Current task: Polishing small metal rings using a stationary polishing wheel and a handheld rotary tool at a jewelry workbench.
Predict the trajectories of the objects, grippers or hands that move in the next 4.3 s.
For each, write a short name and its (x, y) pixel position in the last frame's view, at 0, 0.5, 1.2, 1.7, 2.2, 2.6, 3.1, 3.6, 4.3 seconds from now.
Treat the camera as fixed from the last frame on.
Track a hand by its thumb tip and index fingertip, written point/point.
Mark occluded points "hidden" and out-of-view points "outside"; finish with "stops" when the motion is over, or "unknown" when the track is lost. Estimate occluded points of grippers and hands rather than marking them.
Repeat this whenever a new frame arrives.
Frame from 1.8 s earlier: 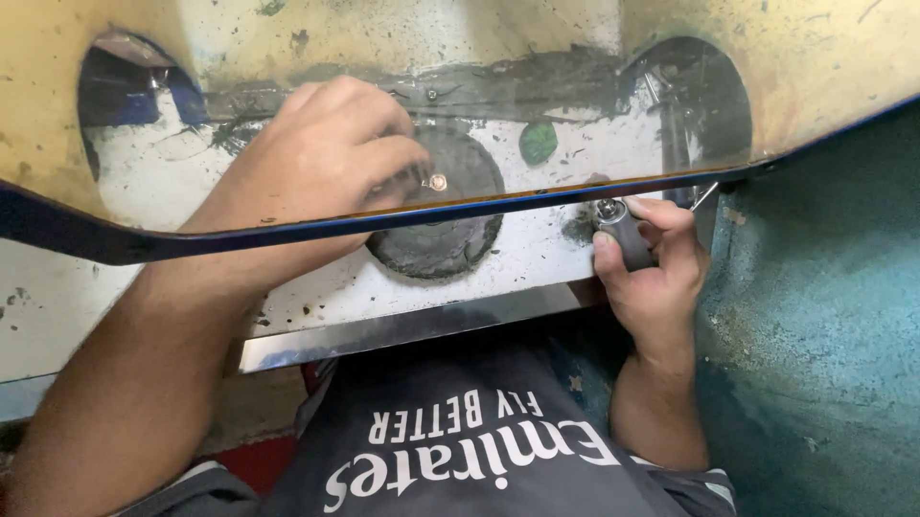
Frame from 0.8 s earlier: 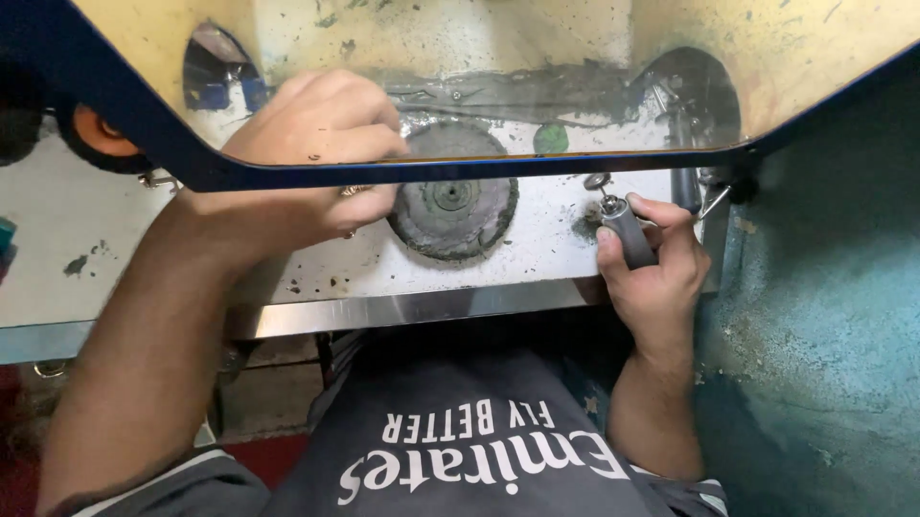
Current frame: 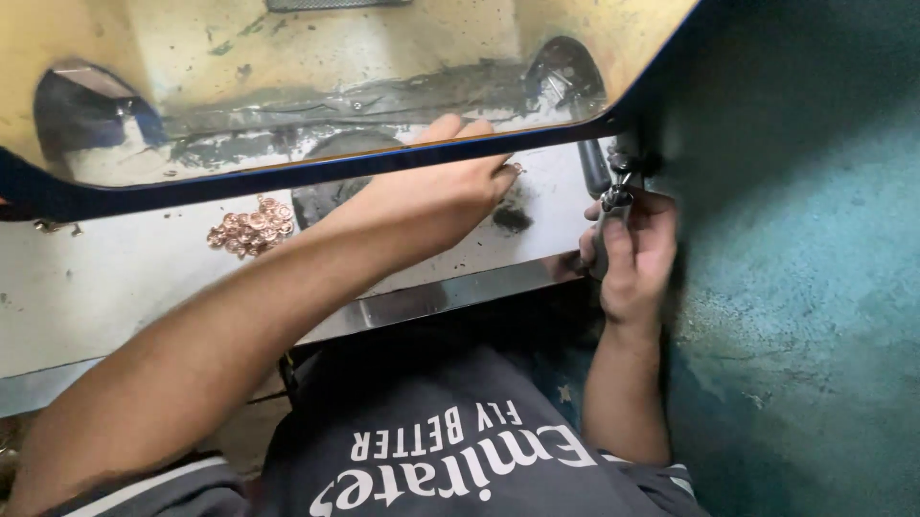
grey handheld rotary tool: (609, 227) (608, 228) (606, 223) (536, 196) (514, 184) (530, 188) (532, 189) (528, 191) (476, 232)
small copper ring: (516, 169) hidden hidden (452, 191) (434, 195) (419, 198) (401, 202) stops
left hand: (486, 177)/(490, 186) (496, 170)/(502, 167) (507, 169)/(506, 176) (433, 186)/(433, 183) (436, 174)/(436, 187) (401, 205)/(392, 200) (382, 203)/(377, 194) (385, 193)/(377, 182) (385, 180)/(380, 176)
right hand: (616, 214)/(626, 197) (617, 215)/(623, 198) (613, 212)/(622, 194) (515, 196)/(543, 168) (492, 183)/(517, 161) (506, 181)/(536, 158) (509, 183)/(540, 160) (504, 190)/(533, 164) (456, 238)/(476, 209)

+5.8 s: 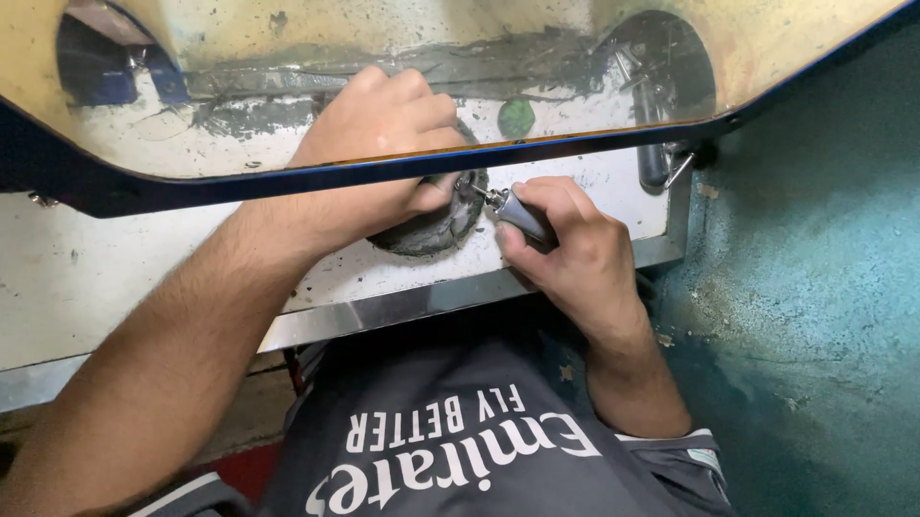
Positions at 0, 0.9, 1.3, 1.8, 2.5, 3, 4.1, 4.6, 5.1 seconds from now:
grey handheld rotary tool: (526, 220) (518, 221) (520, 218) (527, 219) (525, 216) (528, 216) (546, 210) stops
left hand: (437, 160)/(435, 165) (440, 174)/(443, 162) (436, 165)/(430, 177) (446, 183)/(436, 170) (450, 162)/(441, 152) (440, 157)/(439, 157) (77, 192)/(41, 279) (91, 207)/(54, 296) (291, 289)/(245, 289)
right hand: (506, 227)/(519, 187) (497, 229)/(511, 187) (500, 224)/(517, 183) (508, 230)/(525, 189) (507, 226)/(522, 185) (509, 219)/(525, 186) (527, 215)/(550, 181) stops

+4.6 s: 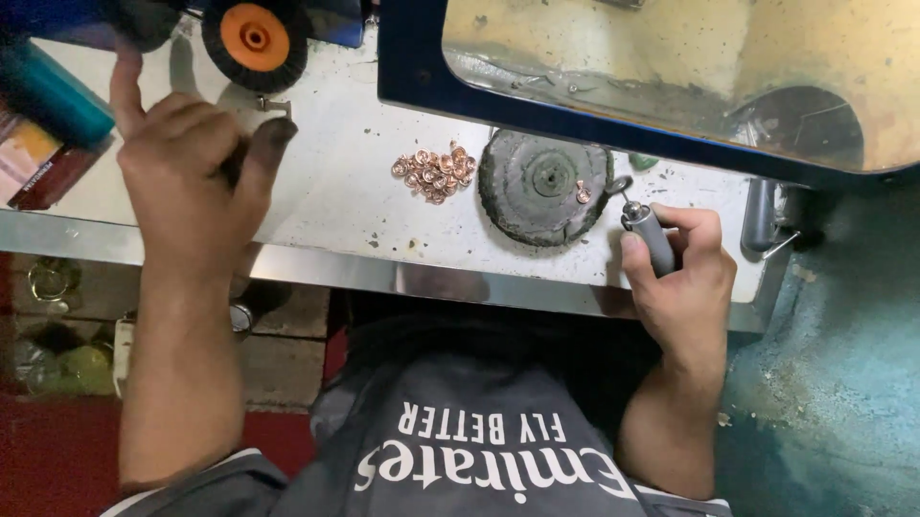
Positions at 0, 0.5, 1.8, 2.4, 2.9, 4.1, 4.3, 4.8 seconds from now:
grey handheld rotary tool: (653, 240) (650, 238) (660, 232) (680, 232) (641, 244) (641, 232) stops
left hand: (286, 119)/(232, 179) (426, 228)/(387, 217) (581, 182)/(587, 163) (583, 183)/(585, 174) (590, 162)/(582, 167) (587, 166)/(575, 170) (589, 173)/(570, 175) (583, 176)/(569, 174)
right hand: (630, 239)/(660, 214) (629, 241)/(659, 214) (641, 229)/(675, 206) (653, 230)/(694, 208) (609, 245)/(648, 218) (611, 237)/(632, 208) stops

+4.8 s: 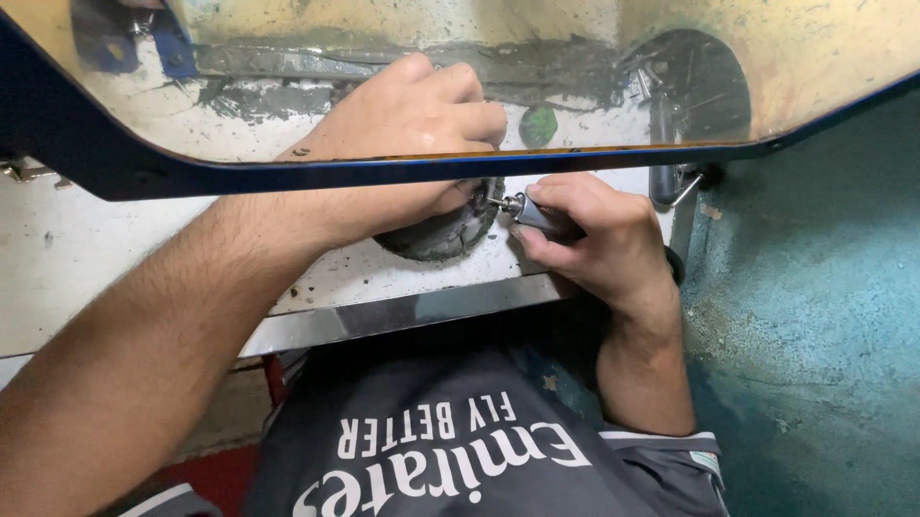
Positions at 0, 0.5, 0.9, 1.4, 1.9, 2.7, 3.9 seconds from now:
grey handheld rotary tool: (545, 218) (572, 227) (537, 234) (638, 186) (618, 78) (643, 85) (643, 85)
round dark grey polishing pad: (436, 194) (436, 194) (436, 194) (436, 194) (436, 194) (736, 237) hidden
pile of small copper rings: hidden hidden hidden hidden (297, 219) (313, 211) (452, 210)
left hand: (478, 169)/(461, 170) (471, 169)/(460, 158) (467, 159)/(468, 156) (466, 164)/(462, 152) (406, 115)/(422, 126) (325, 265)/(288, 163) (435, 241)/(442, 213)
right hand: (517, 229)/(531, 192) (543, 231)/(576, 200) (509, 241)/(530, 205) (596, 181)/(655, 166) (600, 85)/(628, 32) (759, 296)/(769, 285) (696, 45)/(763, 2)

